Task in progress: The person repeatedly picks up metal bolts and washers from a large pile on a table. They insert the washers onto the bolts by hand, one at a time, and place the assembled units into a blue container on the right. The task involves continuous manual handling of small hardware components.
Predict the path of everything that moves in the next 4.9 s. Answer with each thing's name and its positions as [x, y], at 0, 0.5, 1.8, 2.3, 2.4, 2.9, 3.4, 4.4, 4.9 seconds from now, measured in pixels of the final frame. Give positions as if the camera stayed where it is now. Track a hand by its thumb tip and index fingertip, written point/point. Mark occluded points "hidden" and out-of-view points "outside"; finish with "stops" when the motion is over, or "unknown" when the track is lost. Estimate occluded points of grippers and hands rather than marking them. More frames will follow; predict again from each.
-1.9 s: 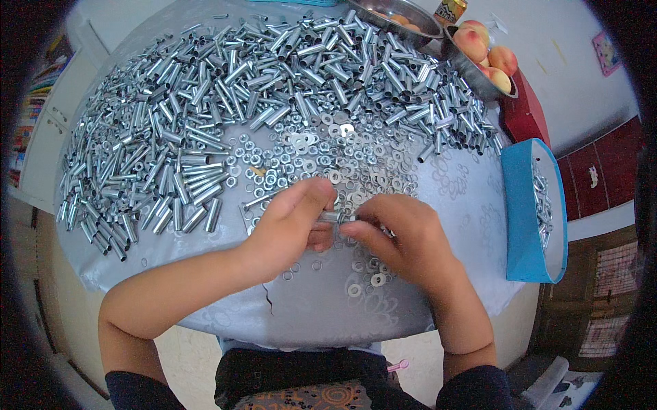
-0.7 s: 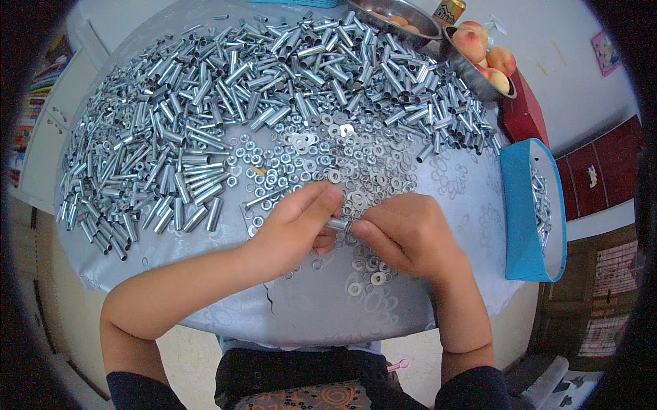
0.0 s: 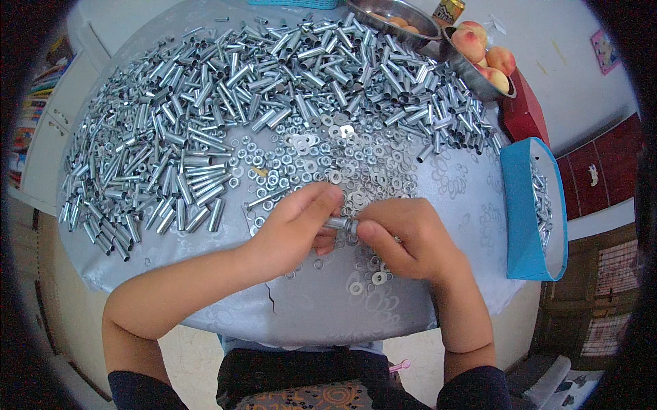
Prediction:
assembled sleeve anchor bolt: [338, 223] [338, 223] [339, 227] [338, 230] [340, 238] [368, 200] [542, 162] hidden hidden
left hand: [333, 189]/[338, 207] [334, 187]/[343, 206] [336, 191]/[345, 209] [340, 204]/[339, 212] [346, 225]/[337, 218] [326, 285]/[313, 194] [349, 250]/[345, 187] [211, 187]/[211, 159] [218, 166]/[211, 158]
right hand: [355, 238]/[363, 226] [350, 236]/[362, 222] [350, 229]/[357, 219] [343, 218]/[355, 255] [343, 217]/[365, 266] [382, 180]/[393, 235] [549, 160]/[533, 141] [336, 222]/[335, 212] [275, 222]/[254, 209]

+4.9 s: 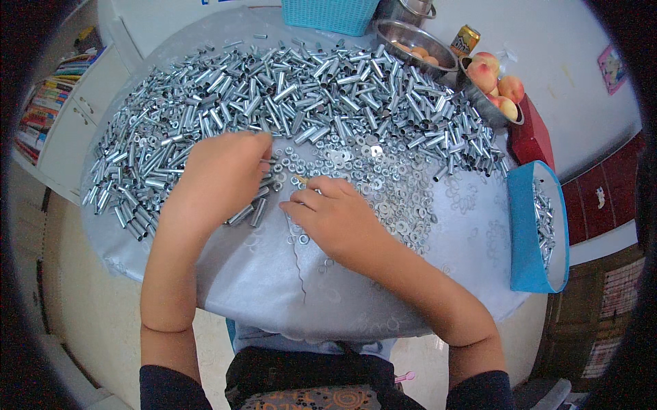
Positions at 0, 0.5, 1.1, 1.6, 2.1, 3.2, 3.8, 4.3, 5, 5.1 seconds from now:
steel bolt: [311, 209] [313, 216] [369, 202] [371, 191] [378, 187] [425, 198] [378, 211] [362, 199] [362, 212] [361, 207]
steel sleeve tube: [258, 212] [258, 212] [304, 193] [347, 190] [355, 193] [361, 193] [375, 210] [363, 197] [361, 207] [359, 201]
left hand: [265, 169]/[259, 161] [260, 225]/[237, 203] [302, 211]/[287, 200] [334, 202]/[333, 188] [346, 210]/[342, 192] [362, 207]/[370, 204] [364, 215]/[370, 207] [356, 193]/[372, 198] [346, 187]/[355, 187] [343, 185]/[349, 186]
right hand: [309, 222]/[291, 210] [322, 226]/[315, 211] [370, 200]/[375, 184] [383, 191]/[389, 177] [394, 185]/[398, 171] [447, 188]/[443, 176] [394, 204]/[381, 195] [403, 210]/[399, 190] [390, 219]/[393, 210] [391, 217]/[393, 209]

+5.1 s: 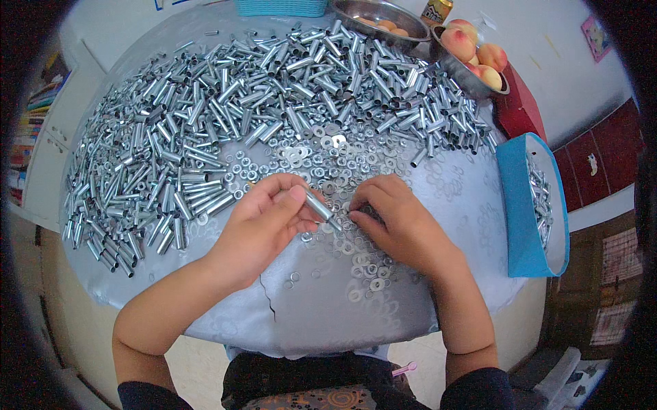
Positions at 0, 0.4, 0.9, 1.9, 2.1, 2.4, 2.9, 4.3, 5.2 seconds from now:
steel bolt: [322, 211] [327, 202] [326, 200] [332, 198] [330, 197] [330, 199] [337, 210] [332, 204] [337, 207]
steel sleeve tube: [317, 206] [322, 200] [319, 198] [326, 197] [324, 197] [327, 199] [334, 210] [330, 205] [335, 208]
left hand: [297, 188]/[308, 188] [298, 188]/[304, 188] [294, 188]/[299, 191] [298, 194]/[300, 201] [296, 195]/[298, 200] [298, 195]/[303, 200] [306, 201]/[310, 214] [313, 198]/[325, 227] [314, 200]/[322, 230]
right hand: [362, 216]/[364, 206] [360, 208]/[365, 193] [353, 222]/[354, 205] [363, 211]/[370, 198] [361, 213]/[367, 199] [357, 219]/[364, 204] [359, 218]/[365, 205] [349, 226]/[350, 214] [363, 210]/[365, 195]

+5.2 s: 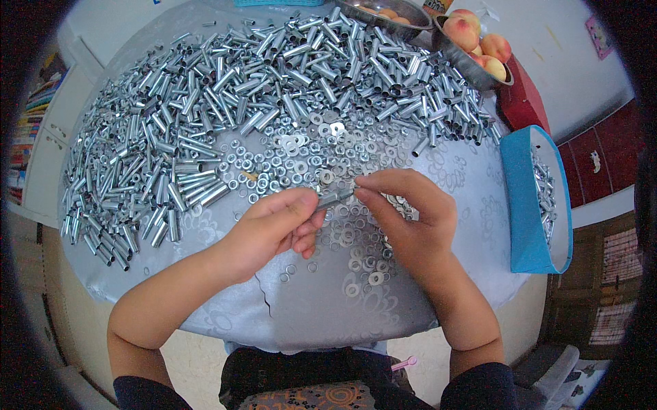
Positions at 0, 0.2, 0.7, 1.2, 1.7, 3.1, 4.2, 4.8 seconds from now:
steel bolt: [334, 197] [330, 196] [334, 200] [330, 199] [318, 199] [328, 202] [335, 220] [326, 239]
steel sleeve tube: [332, 198] [327, 197] [331, 201] [328, 200] [317, 200] [325, 204] [332, 220] [325, 239]
flat steel washer: [349, 191] [343, 192] [347, 195] [343, 195] hidden [338, 201] [348, 219] [349, 230]
steel hex nut: hidden hidden hidden hidden hidden [343, 200] [355, 219] [353, 229]
left hand: [309, 190]/[318, 221] [307, 190]/[315, 222] [311, 194]/[317, 226] [307, 191]/[316, 224] [300, 187]/[315, 216] [306, 193]/[310, 220] [308, 205]/[308, 245] [336, 259]/[306, 251]
right hand: [361, 200]/[362, 185] [358, 203]/[360, 187] [360, 203]/[359, 185] [357, 207]/[356, 189] [345, 233]/[335, 193] [347, 212]/[347, 185] [343, 233]/[345, 213] [339, 222]/[340, 244]

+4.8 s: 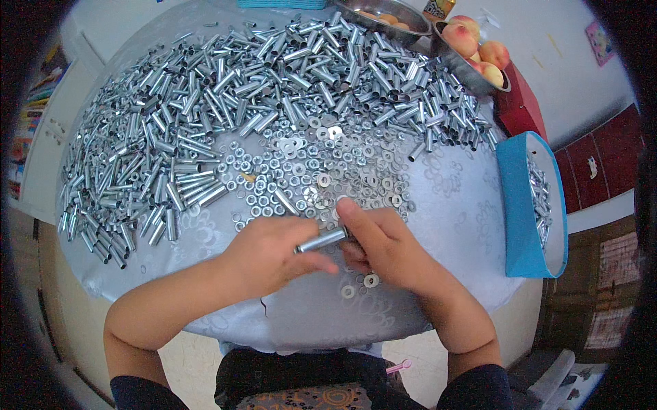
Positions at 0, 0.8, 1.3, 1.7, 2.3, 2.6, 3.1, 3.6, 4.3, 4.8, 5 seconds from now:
steel bolt: [322, 241] [319, 244] [315, 244] [314, 247] [317, 253] [314, 250] [311, 250] [308, 241] [315, 259] [317, 251] [319, 274]
steel sleeve tube: [321, 241] [317, 244] [313, 244] [312, 247] [314, 253] [312, 250] [309, 250] [305, 241] [313, 259] [315, 251] [318, 274]
flat steel washer: [345, 233] [343, 239] [341, 242] [338, 242] [340, 250] [337, 245] [337, 249] [334, 236] [339, 255] [339, 260] [339, 263]
steel hex nut: [349, 232] [348, 238] [346, 241] [343, 242] [346, 252] [343, 245] [343, 249] [341, 234] [347, 254] [346, 261] [346, 264]
left hand: [332, 261]/[303, 252] [323, 279]/[297, 241] [320, 280]/[286, 242] [317, 284]/[282, 240] [319, 289]/[282, 244] [322, 295]/[289, 244] [329, 286]/[298, 242] [326, 269]/[299, 245] [327, 283]/[303, 259] [329, 279]/[313, 262] [339, 288]/[324, 273]
right hand: [335, 224]/[336, 247] [337, 257]/[333, 223] [337, 259]/[335, 233] [336, 249]/[331, 238] [328, 266]/[323, 242] [322, 263]/[319, 238] [321, 262]/[313, 237] [334, 253]/[326, 218] [337, 256]/[337, 254] [336, 265]/[339, 250] [334, 281]/[332, 251]

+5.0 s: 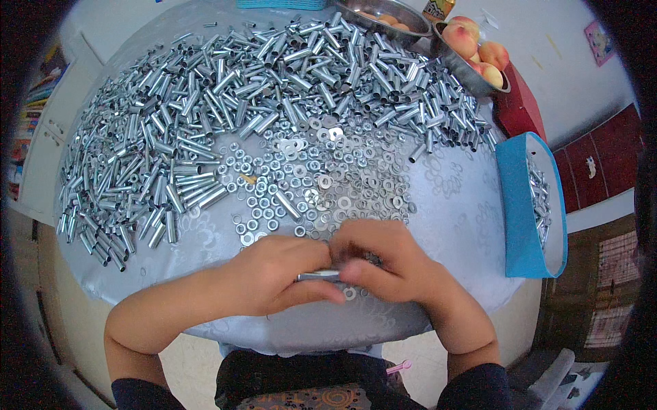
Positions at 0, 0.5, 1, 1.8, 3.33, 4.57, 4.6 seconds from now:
steel bolt: [321, 276] [331, 266] [319, 257] [315, 255] [567, 152] hidden hidden
steel sleeve tube: [320, 276] [328, 265] [318, 257] [313, 254] [567, 150] hidden hidden
flat steel washer: [341, 265] [341, 271] [334, 265] [322, 257] hidden hidden hidden
steel hex nut: [348, 265] [347, 273] [339, 267] [326, 259] hidden hidden hidden
left hand: [342, 290]/[326, 275] [330, 228]/[297, 278] [337, 267]/[305, 268] [315, 210]/[295, 260] [324, 259]/[296, 223] [271, 207]/[283, 188] [272, 207]/[283, 189]
right hand: [337, 283]/[335, 253] [334, 286]/[342, 251] [337, 238]/[349, 265] [317, 272]/[332, 245] [573, 176]/[549, 172] [338, 231]/[343, 222] [337, 233]/[341, 222]

